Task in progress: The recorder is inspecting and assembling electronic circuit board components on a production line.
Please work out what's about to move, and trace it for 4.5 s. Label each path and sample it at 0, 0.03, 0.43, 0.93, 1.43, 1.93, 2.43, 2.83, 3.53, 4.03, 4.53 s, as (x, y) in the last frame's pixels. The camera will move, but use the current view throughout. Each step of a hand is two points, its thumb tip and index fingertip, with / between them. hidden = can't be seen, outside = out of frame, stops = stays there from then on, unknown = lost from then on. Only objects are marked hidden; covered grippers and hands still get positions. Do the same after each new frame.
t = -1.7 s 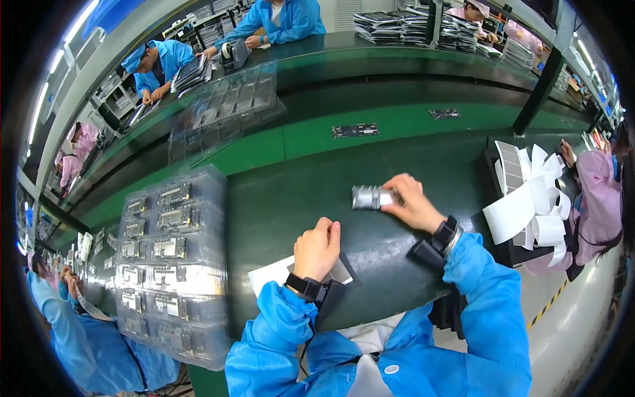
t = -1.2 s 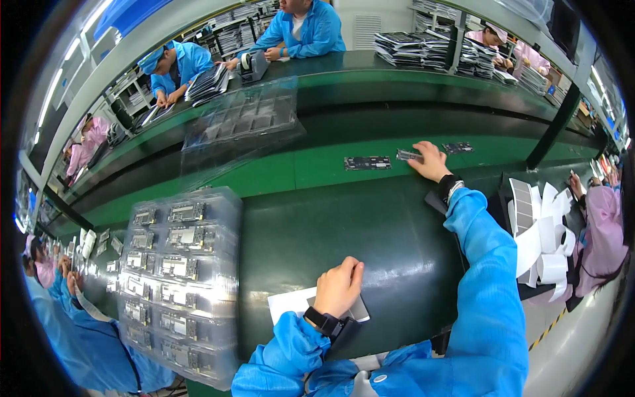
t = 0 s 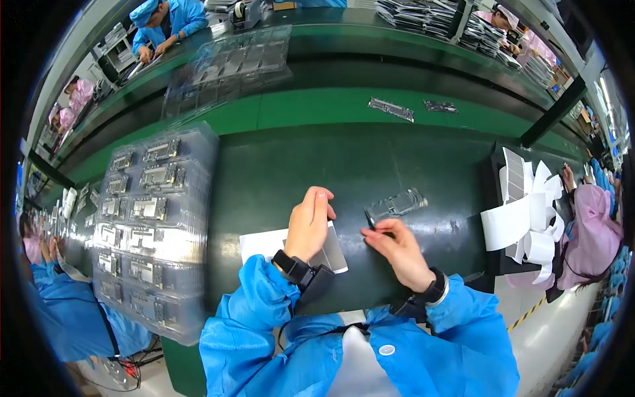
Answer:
circuit board with silver shields: (397, 205) (395, 209) (395, 209) (395, 209) (388, 215) (375, 226) stops
gray adhesive strip: hidden hidden (341, 253) (350, 258) (379, 233) (356, 234) (373, 202) (373, 215) (371, 218) stops
gray adhesive strip: hidden hidden hidden hidden hidden hidden (340, 191) (324, 175) (337, 170) (343, 173) (345, 175)
white backing sheet with gray strips: (294, 250) (294, 250) (301, 254) (307, 255) (297, 264) stops
left hand: (319, 192)/(330, 197) (320, 192)/(331, 197) (327, 194)/(336, 200) (351, 202)/(349, 205) (368, 224)/(366, 201) (353, 225)/(351, 223) (337, 208)/(332, 195) (350, 215)/(313, 179) (352, 222)/(327, 171) (354, 224)/(334, 173) (354, 225)/(335, 172)
right hand: (377, 235)/(378, 224) (371, 241)/(371, 228) (341, 241)/(340, 228) (364, 255)/(364, 248) (390, 220)/(390, 211) (367, 221)/(364, 216) (390, 217)/(389, 210) (393, 211)/(396, 206) (391, 219)/(396, 218) (388, 225)/(394, 225) (388, 227)/(393, 225)

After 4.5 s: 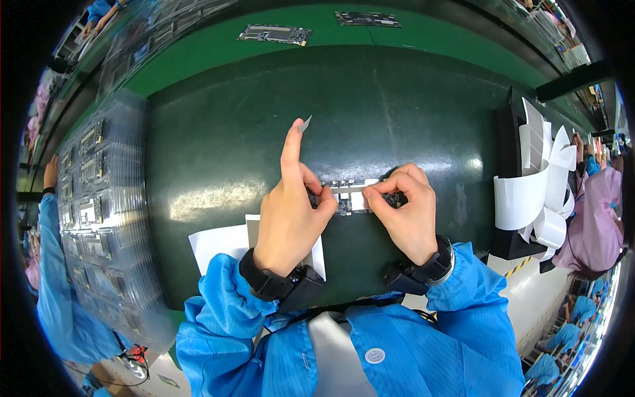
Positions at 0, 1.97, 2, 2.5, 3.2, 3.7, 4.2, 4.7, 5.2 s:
circuit board with silver shields: (355, 198) (357, 199) (358, 199) (362, 202) (364, 196) (378, 8) (357, 2) stops
circuit board with silver shields: (367, 19) (367, 19) (367, 19) (367, 19) (367, 19) (367, 19) (290, 9) (359, 122) (352, 210)
gray adhesive strip: (305, 124) (294, 131) (293, 131) (293, 131) (265, 134) (267, 141) (293, 152) (330, 160) (354, 181)
left hand: (323, 193)/(289, 122) (308, 193)/(278, 130) (309, 193)/(278, 129) (308, 192)/(276, 130) (287, 180)/(248, 135) (288, 181)/(250, 140) (301, 188)/(279, 146) (324, 214)/(315, 156) (329, 222)/(336, 172)
right hand: (371, 194)/(379, 192) (370, 190)/(381, 193) (370, 190)/(381, 193) (375, 188)/(386, 181) (356, 196)/(344, 155) (369, 30)/(363, 20) (313, 10)/(319, 14) (378, 137)/(371, 137) (382, 196)/(373, 180)

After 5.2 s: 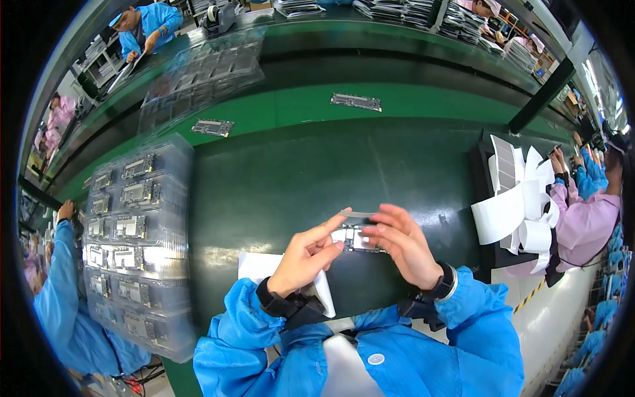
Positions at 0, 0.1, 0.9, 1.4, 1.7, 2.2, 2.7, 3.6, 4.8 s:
gray adhesive strip: (357, 214) (359, 216) (352, 222) (349, 234) (351, 235) (350, 236) (350, 236) (348, 235) (335, 236)
left hand: (341, 245)/(345, 209) (341, 247)/(344, 210) (333, 246)/(326, 227) (324, 234)/(323, 233) (333, 236)/(325, 240) (335, 237)/(326, 239) (334, 236)/(327, 238) (334, 238)/(325, 239) (325, 237)/(309, 238)
right hand: (378, 225)/(371, 216) (382, 219)/(376, 208) (380, 220)/(375, 219) (371, 228)/(367, 229) (367, 230)/(370, 232) (365, 230)/(376, 234) (365, 229)/(376, 234) (362, 231)/(374, 232) (357, 264)/(347, 229)

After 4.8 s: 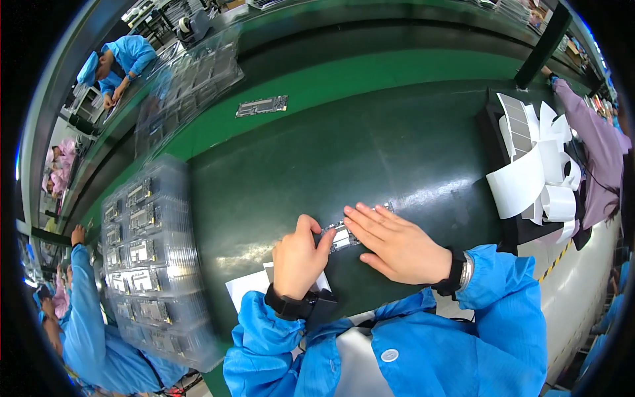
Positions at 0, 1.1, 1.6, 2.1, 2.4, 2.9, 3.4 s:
circuit board with silver shields: (352, 230) (342, 73) (301, 81) stops
white backing sheet with gray strips: (276, 289) (276, 289) (276, 289) (280, 277) (288, 260) (289, 261) (295, 260)
left hand: (330, 231)/(314, 233) (321, 212)/(319, 217) (314, 213)/(313, 214) (287, 200)/(291, 198) (292, 190)/(296, 185) (306, 196)/(309, 190) (318, 198)/(322, 193)
right hand: (366, 257)/(350, 221) (355, 81)/(349, 70) (321, 183)/(306, 168) (316, 256)/(311, 227) (319, 236)/(315, 209) (326, 229)/(316, 213) unknown

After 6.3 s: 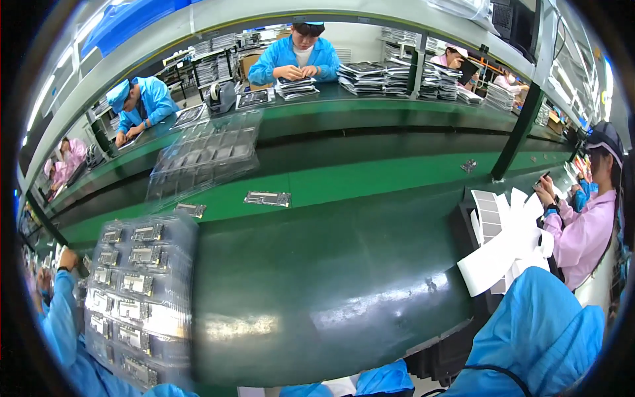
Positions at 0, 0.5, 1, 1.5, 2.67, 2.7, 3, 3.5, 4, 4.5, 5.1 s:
white backing sheet with gray strips: hidden hidden hidden (257, 352) (312, 335) (312, 333) (309, 339) (309, 339) (313, 353) stops
left hand: (104, 353)/(108, 349) (104, 349)/(107, 346) (98, 349)/(102, 345) (209, 281)/(216, 272) (304, 275)/(309, 273) (304, 276)/(309, 273) (308, 271)/(312, 269) (314, 270)/(317, 270) (340, 291)/(341, 281) (355, 303)/(359, 279) (361, 269)/(351, 273)

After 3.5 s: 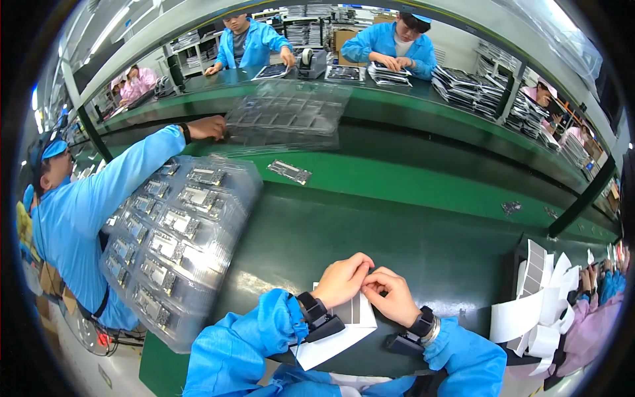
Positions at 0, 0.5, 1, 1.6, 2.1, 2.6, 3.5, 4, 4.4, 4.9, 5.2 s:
white backing sheet with gray strips: (335, 328) (338, 345) stops
left hand: (367, 264)/(369, 265) (385, 294)/(389, 284) (397, 312)/(411, 291) (413, 280)/(402, 280) (412, 276)/(401, 274) (418, 290)/(417, 286) (413, 300)/(412, 293) (398, 271)/(402, 260) (393, 329)/(406, 297) (389, 314)/(395, 299) (356, 291)/(341, 288)
right hand: (364, 290)/(362, 283) (331, 334)/(344, 327) (357, 276)/(363, 272) (339, 293)/(335, 289) (340, 288)/(332, 282) (356, 288)/(349, 283) (380, 291)/(375, 287) (365, 255)/(370, 254) (385, 243)/(391, 243) (381, 257)/(386, 256) (378, 276)/(381, 275)

